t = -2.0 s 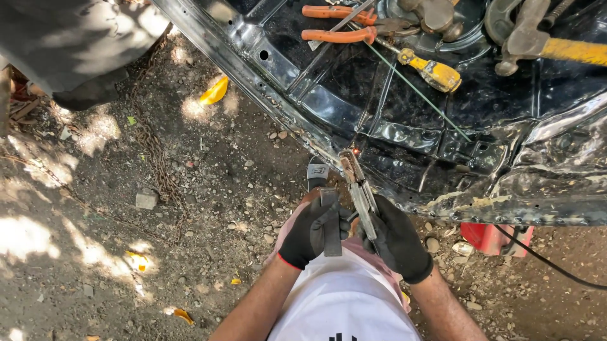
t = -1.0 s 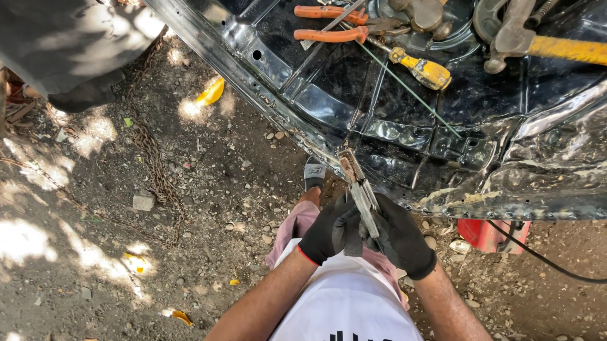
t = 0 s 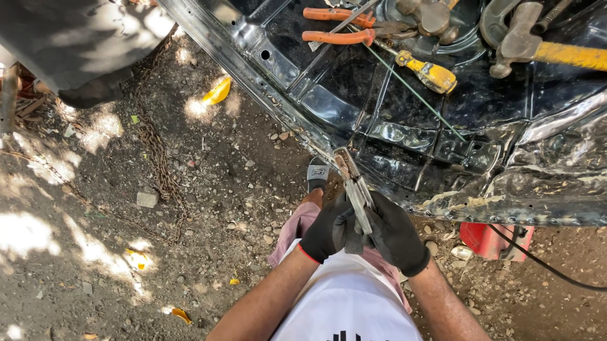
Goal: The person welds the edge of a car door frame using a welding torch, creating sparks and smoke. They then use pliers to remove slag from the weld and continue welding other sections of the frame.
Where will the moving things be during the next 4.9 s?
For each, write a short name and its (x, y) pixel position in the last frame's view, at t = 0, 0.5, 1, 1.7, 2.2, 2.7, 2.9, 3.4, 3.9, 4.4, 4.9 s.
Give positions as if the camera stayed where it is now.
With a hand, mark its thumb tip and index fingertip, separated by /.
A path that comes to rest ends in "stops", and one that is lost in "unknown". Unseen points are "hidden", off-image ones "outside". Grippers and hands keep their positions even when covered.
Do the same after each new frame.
welding electrode holder with rod: (356, 191) (353, 191) (354, 192) (355, 195) (358, 189) (355, 191) (350, 191) (347, 190) (347, 190) (352, 191) (415, 226)
flat gray metal strip: (354, 233) (352, 232) (352, 232) (351, 233) (350, 233) (349, 235) (349, 234) (347, 233) (349, 233) (342, 232) (309, 248)
left hand: (355, 202)/(362, 196) (353, 201)/(359, 194) (361, 216)/(365, 204) (351, 200)/(358, 197) (345, 210)/(358, 200) (344, 201)/(355, 195) (346, 201)/(357, 192) (343, 199)/(351, 191) (343, 211)/(356, 200) (335, 197)/(347, 195) (294, 223)/(307, 229)
right hand: (365, 209)/(354, 200) (361, 207)/(353, 195) (358, 214)/(351, 204) (353, 216)/(348, 192) (365, 211)/(358, 194) (364, 210)/(355, 196) (359, 207)/(354, 191) (356, 208)/(352, 191) (357, 211)/(350, 206) (358, 210)/(352, 194) (423, 250)/(412, 231)

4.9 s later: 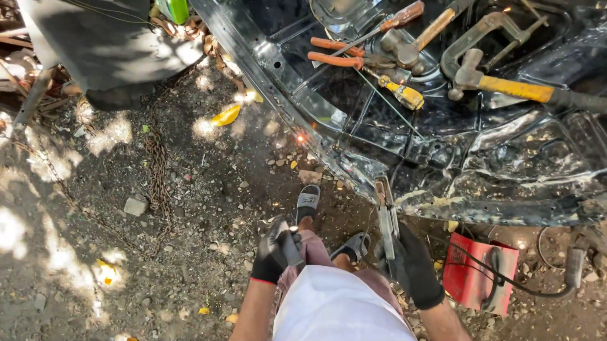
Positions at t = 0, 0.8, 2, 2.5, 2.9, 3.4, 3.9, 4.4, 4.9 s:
welding electrode holder with rod: (387, 218) (383, 231) (352, 208) (354, 208) (354, 209) (355, 207) (353, 209) (352, 209) (340, 211)
left hand: (280, 221)/(291, 229) (269, 269)/(266, 274) (276, 270)/(275, 268) (273, 274)/(272, 276) (275, 273)/(273, 273) (274, 275)/(271, 278) (275, 272)/(273, 275) stops
right hand: (392, 237)/(384, 224) (390, 251)/(384, 234) (358, 225)/(353, 210) (358, 226)/(355, 230) (358, 225)/(352, 228) (359, 224)/(353, 215) (358, 226)/(353, 216) (357, 224)/(351, 215) (350, 216)/(345, 210)

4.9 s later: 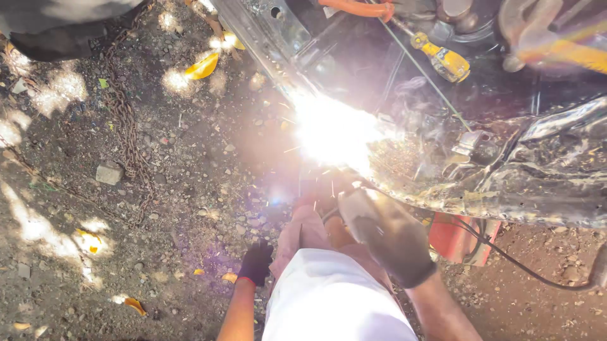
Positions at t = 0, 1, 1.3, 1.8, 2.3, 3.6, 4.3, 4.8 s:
left hand: (268, 245)/(270, 247) (271, 246)/(269, 248) (271, 247)/(269, 249) (271, 246)/(270, 250) (268, 256)/(273, 243) (271, 245)/(269, 248) (270, 250)/(268, 249) (269, 265)/(272, 248)
right hand: (369, 210)/(361, 201) (361, 222)/(364, 199) (361, 220)/(363, 199) (361, 221)/(364, 202) (360, 228)/(356, 213) (372, 222)/(368, 205) (369, 227)/(367, 217) (367, 227)/(367, 220)

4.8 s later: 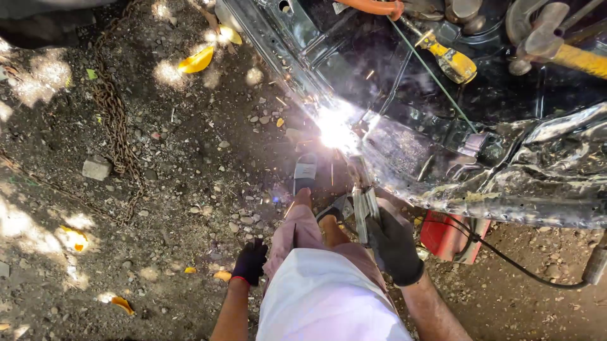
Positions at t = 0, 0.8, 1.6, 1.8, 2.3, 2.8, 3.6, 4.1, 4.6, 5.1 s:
welding electrode holder with rod: (363, 201) (366, 202) (363, 202) (362, 203) (368, 202) (366, 203) (362, 199) (366, 202) (377, 205) (381, 201)
left hand: (263, 264)/(265, 246) (259, 242)/(264, 242) (265, 245)/(264, 247) (265, 243)/(265, 244) (265, 245)/(267, 242) (265, 245)/(263, 244) (265, 244)/(263, 246) (262, 247)/(256, 237) (263, 244)/(263, 243) (268, 245)/(265, 247)
right hand: (366, 227)/(366, 219) (370, 221)/(369, 204) (368, 223)/(367, 221) (366, 230)/(365, 220) (371, 223)/(368, 208) (370, 221)/(369, 203) (365, 219)/(365, 207) (369, 227)/(366, 219) (380, 226)/(376, 208) (385, 219)/(373, 203)

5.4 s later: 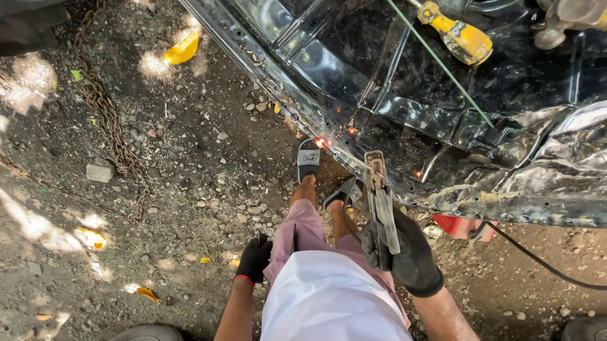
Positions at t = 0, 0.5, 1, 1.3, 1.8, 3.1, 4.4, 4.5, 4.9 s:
right hand: (391, 223)/(371, 215) (381, 222)/(366, 210) (383, 219)/(364, 208) (383, 217)/(363, 205) (373, 226)/(355, 207) (382, 223)/(363, 208) (375, 222)/(361, 225) (378, 224)/(365, 218) (385, 224)/(370, 206)

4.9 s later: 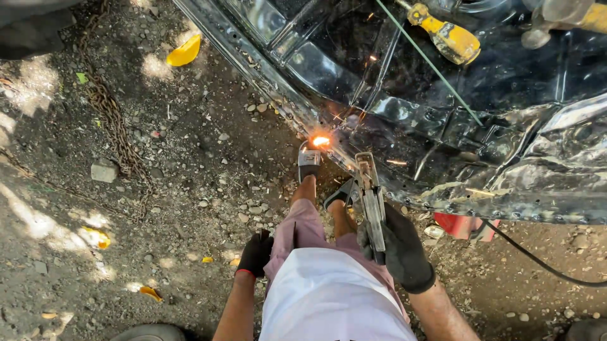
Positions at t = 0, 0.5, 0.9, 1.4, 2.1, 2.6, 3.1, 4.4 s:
welding electrode holder with rod: (372, 202) (365, 204) (363, 203) (364, 204) (363, 204) (363, 202) (362, 200) (331, 194)
left hand: (273, 241)/(270, 240) (273, 241)/(271, 242) (273, 240)/(270, 241) (271, 241)/(268, 239) (272, 237)/(271, 239) (273, 242)/(272, 242) (273, 238)/(271, 240) (251, 225)/(260, 221)
right hand: (379, 222)/(366, 205) (371, 222)/(359, 206) (370, 222)/(359, 205) (369, 222)/(358, 210) (370, 223)/(359, 206) (369, 220)/(359, 206) (366, 218)/(356, 204) (338, 220)/(339, 195)

